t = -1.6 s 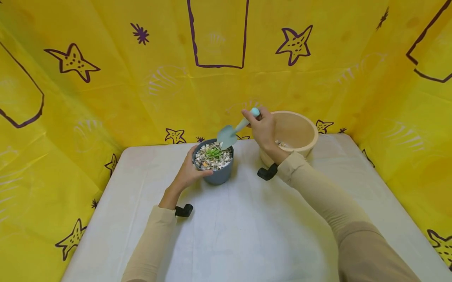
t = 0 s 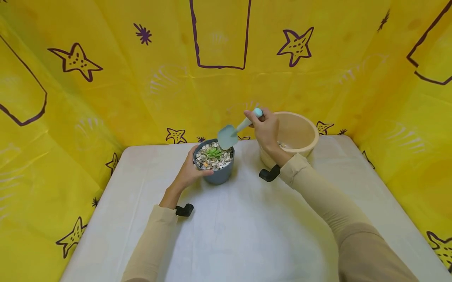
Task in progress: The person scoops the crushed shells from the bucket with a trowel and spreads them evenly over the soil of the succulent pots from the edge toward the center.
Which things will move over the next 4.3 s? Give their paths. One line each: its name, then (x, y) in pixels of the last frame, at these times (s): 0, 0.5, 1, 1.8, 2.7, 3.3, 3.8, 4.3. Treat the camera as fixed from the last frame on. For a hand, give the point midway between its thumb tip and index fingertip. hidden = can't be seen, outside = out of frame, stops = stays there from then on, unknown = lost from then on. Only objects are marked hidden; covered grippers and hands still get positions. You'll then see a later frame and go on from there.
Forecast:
light blue trowel: (238, 129) (242, 133) (246, 131) (261, 118) (293, 109) (293, 121) (287, 130) (287, 134)
right hand: (246, 114) (251, 116) (258, 111) (278, 95) (312, 85) (307, 99) (295, 111) (294, 118)

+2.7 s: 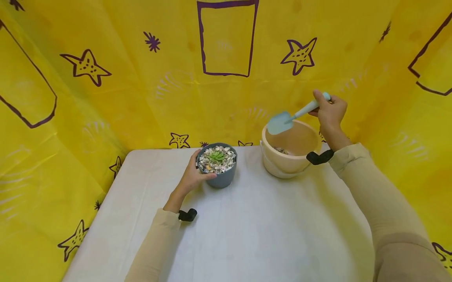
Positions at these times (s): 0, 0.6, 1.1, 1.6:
light blue trowel: (296, 115) (296, 127) (291, 137) (290, 140)
right hand: (315, 93) (310, 106) (298, 118) (297, 124)

